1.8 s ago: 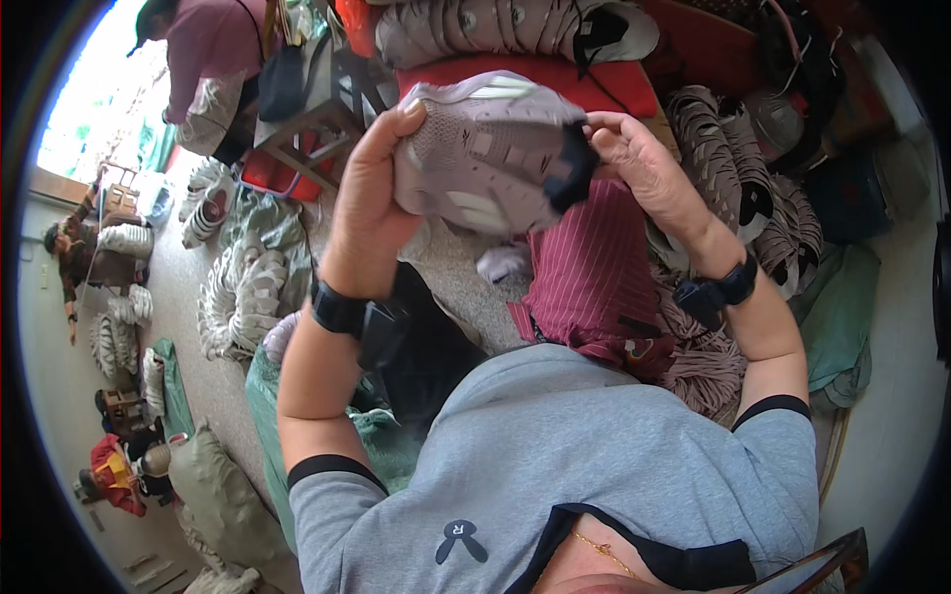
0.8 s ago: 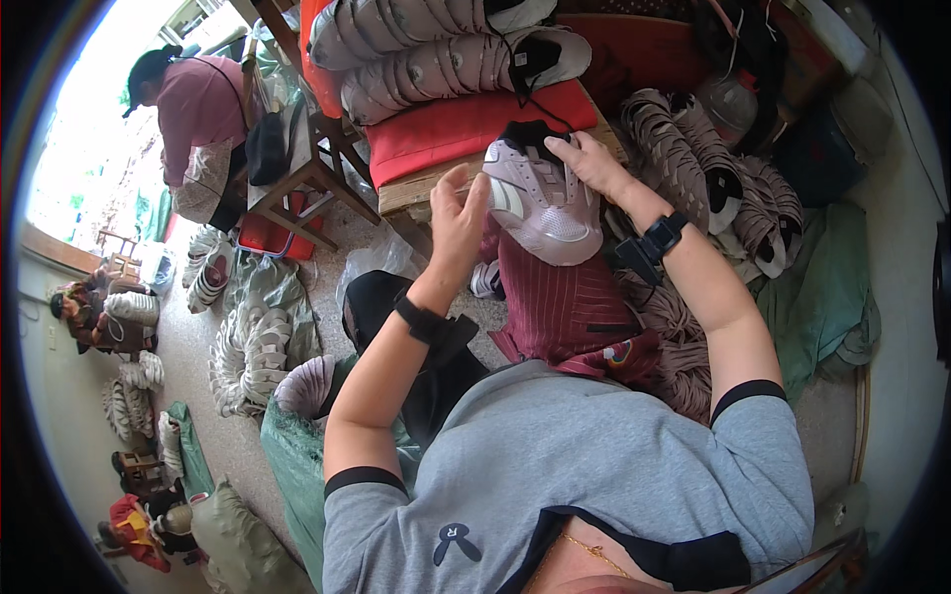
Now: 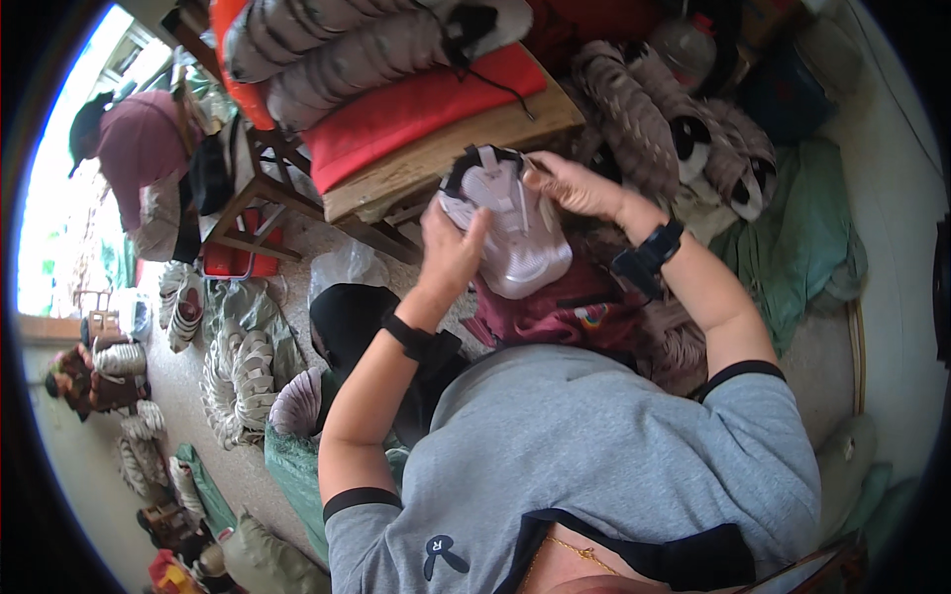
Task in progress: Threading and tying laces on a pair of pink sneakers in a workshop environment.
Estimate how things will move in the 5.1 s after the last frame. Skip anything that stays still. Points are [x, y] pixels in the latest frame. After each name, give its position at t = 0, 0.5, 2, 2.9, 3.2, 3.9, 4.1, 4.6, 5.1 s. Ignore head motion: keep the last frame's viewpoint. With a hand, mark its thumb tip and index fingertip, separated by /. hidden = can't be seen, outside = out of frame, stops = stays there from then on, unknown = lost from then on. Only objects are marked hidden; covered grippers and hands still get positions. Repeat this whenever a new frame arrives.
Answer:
pink sneaker upper: [505, 220] [479, 229] [493, 221] stops
pink shoelace: hidden hidden [624, 203] [586, 229] [628, 238] [525, 239] [529, 240] [520, 245] [515, 243]
left hand: [496, 216]/[467, 189] [442, 186]/[434, 186] [503, 225]/[519, 218] [503, 300]/[525, 294] [516, 332]/[535, 332] [493, 256]/[501, 230] stops
right hand: [528, 175]/[524, 159] [678, 263]/[675, 268] [623, 207]/[619, 207] [646, 124]/[637, 123] [719, 96]/[712, 92] [542, 217]/[531, 216] [544, 220]/[538, 218] [539, 249]/[535, 242] [527, 242]/[531, 230]

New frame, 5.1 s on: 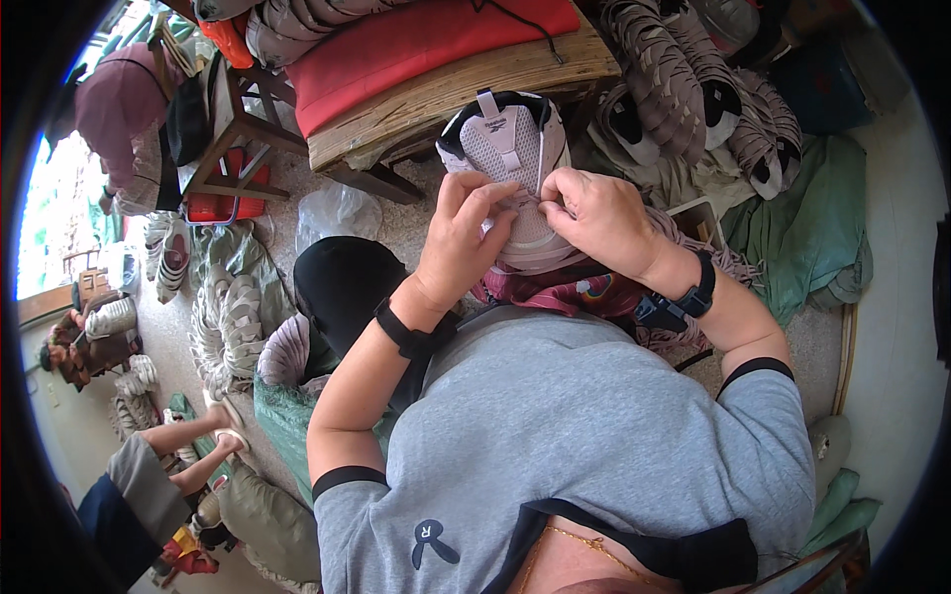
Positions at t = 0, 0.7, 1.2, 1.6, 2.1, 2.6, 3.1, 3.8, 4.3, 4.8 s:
pink shoelace: [535, 203] [539, 194] [573, 209] [530, 200] [539, 191] [538, 188] [520, 193] [478, 191] [507, 200] [514, 199]
left hand: [509, 219]/[518, 191] [527, 209]/[530, 185] [545, 233]/[554, 199] [516, 210]/[508, 206] [512, 212]/[522, 193] [511, 214]/[522, 193] [509, 210]/[506, 192] [239, 238]/[231, 237] [224, 356]/[227, 352] [235, 353]/[239, 349]
right hand: [549, 204]/[555, 190] [548, 184]/[545, 184] [570, 149]/[554, 147] [551, 202]/[547, 194] [555, 197]/[550, 179] [560, 186]/[562, 177] [538, 194]/[539, 186] [567, 195]/[568, 176] [670, 185]/[657, 185] [768, 207]/[764, 202]

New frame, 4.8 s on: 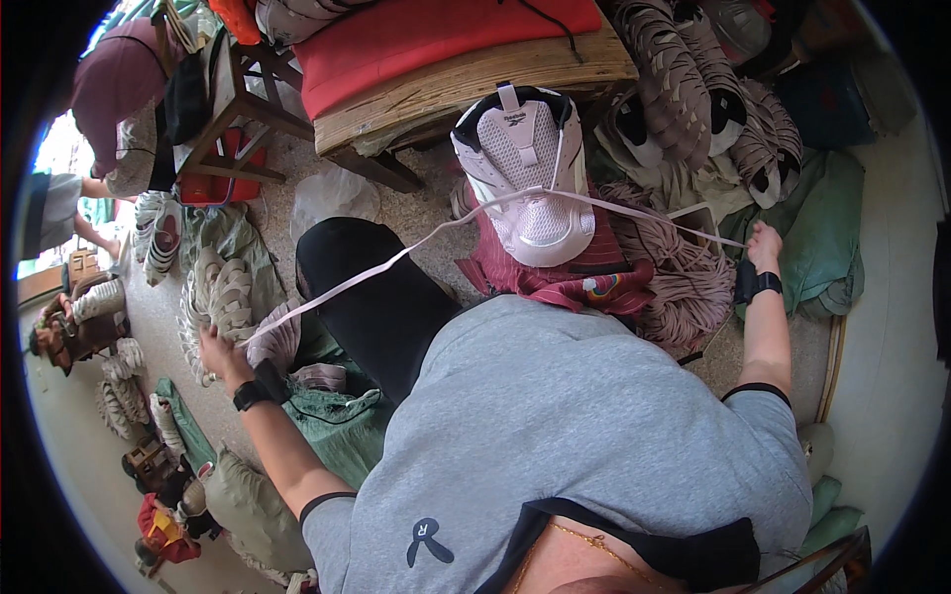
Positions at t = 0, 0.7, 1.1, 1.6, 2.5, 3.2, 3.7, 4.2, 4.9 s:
pink sneaker upper: [529, 175] [529, 175] [529, 164] [549, 169] [552, 156] [541, 183] [550, 194] [541, 170] [541, 170]
pink shoelace: [520, 193] [542, 190] [528, 186] [552, 187] [558, 158] [533, 179] [539, 190] [584, 80] [544, 178]
left hand: [211, 339]/[215, 334] [513, 201]/[516, 211] [510, 194]/[510, 209] [531, 192]/[531, 183] [549, 155]/[539, 156] [519, 127]/[521, 110] [522, 141]/[503, 103] [525, 177]/[514, 219] [400, 43]/[425, 108]
right hand: [759, 221]/[755, 216] [581, 191]/[581, 180] [566, 186]/[564, 166] [579, 168]/[576, 158] [573, 157]/[585, 152] [538, 120]/[534, 118] [547, 135]/[532, 115] outside [594, 204]/[593, 195]

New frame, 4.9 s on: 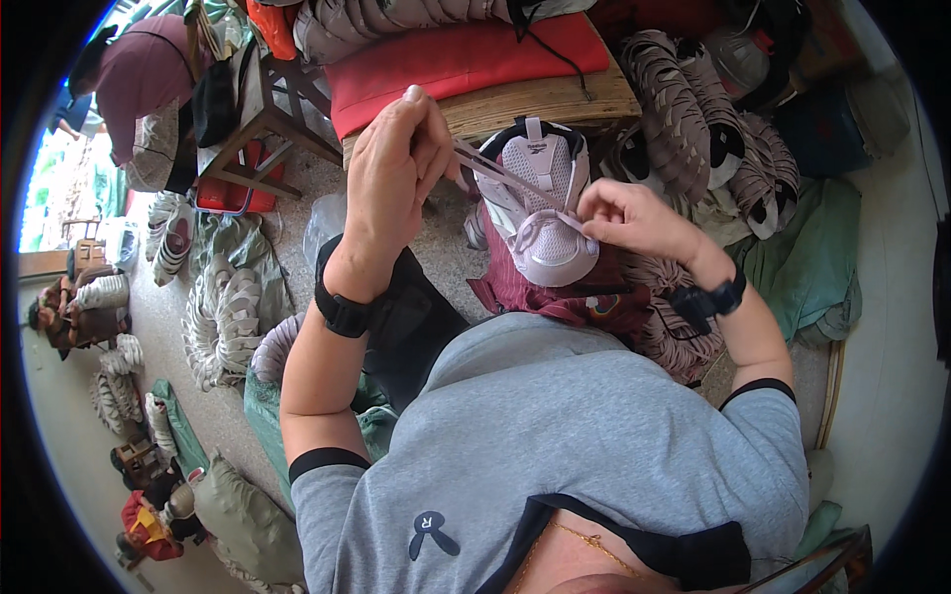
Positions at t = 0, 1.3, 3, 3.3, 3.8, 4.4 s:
left hand: [411, 92]/[432, 148] [183, 269]/[186, 256] [511, 223]/[502, 219] [506, 216]/[512, 191] [527, 186]/[522, 194] [498, 149]/[510, 152]
right hand: [589, 232]/[588, 223] [750, 189]/[751, 188] [579, 205]/[586, 200] [588, 204]/[580, 181] [594, 210]/[589, 185] [558, 187]/[566, 188]

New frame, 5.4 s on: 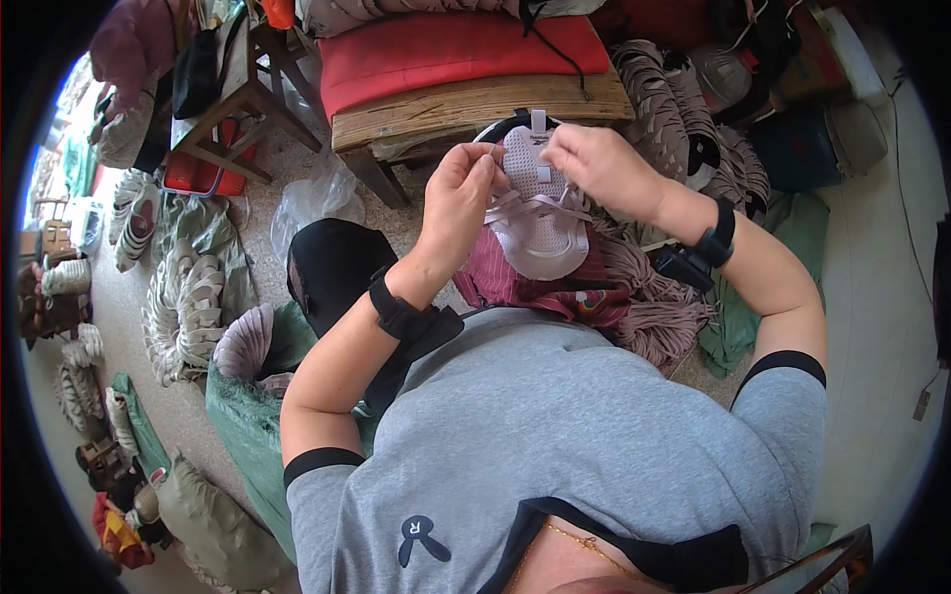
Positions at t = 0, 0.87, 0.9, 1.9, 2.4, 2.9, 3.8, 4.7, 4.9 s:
pink shoelace: [535, 202] [546, 204] [546, 204] [540, 206] [553, 196] [573, 202] [514, 183] [542, 181] [544, 177]
left hand: [490, 157]/[503, 154] [522, 186]/[522, 172] [523, 186]/[523, 172] [520, 186]/[518, 172] [505, 180]/[512, 170] [524, 180]/[519, 170] [528, 185]/[526, 178] [485, 157]/[505, 164] [271, 124]/[291, 108]
right hand: [547, 156]/[555, 157] [557, 177]/[546, 163] [558, 177]/[548, 163] [551, 175]/[546, 154] [521, 85]/[517, 86] [503, 118]/[506, 109] [561, 178]/[561, 168] [617, 130]/[622, 128] [762, 137]/[762, 140]

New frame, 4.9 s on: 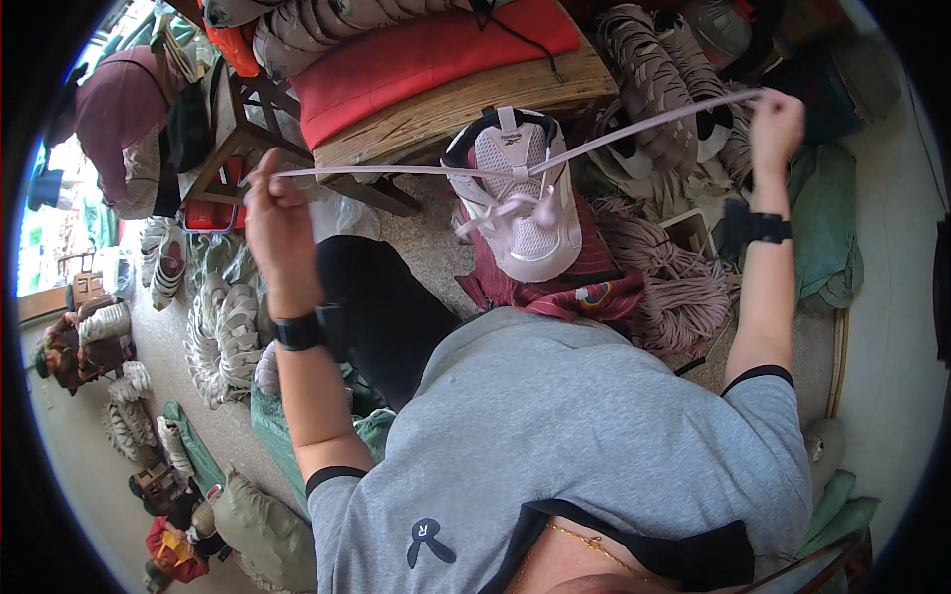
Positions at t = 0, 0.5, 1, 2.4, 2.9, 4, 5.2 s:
pink shoelace: [523, 175] [506, 195] [515, 188] [508, 189] [521, 188] [516, 193] [521, 184]
left hand: [257, 172]/[273, 153] [497, 239]/[484, 220] [485, 238]/[491, 221] [466, 206]/[454, 208] [485, 192]/[475, 169] [485, 214]/[488, 203] [486, 225]/[481, 207]
right hand: [765, 90]/[767, 93] [536, 198]/[545, 185] [547, 194]/[562, 200] [547, 172]/[551, 164] [573, 148]/[575, 134] [547, 171]/[549, 155] [580, 147]/[571, 140]

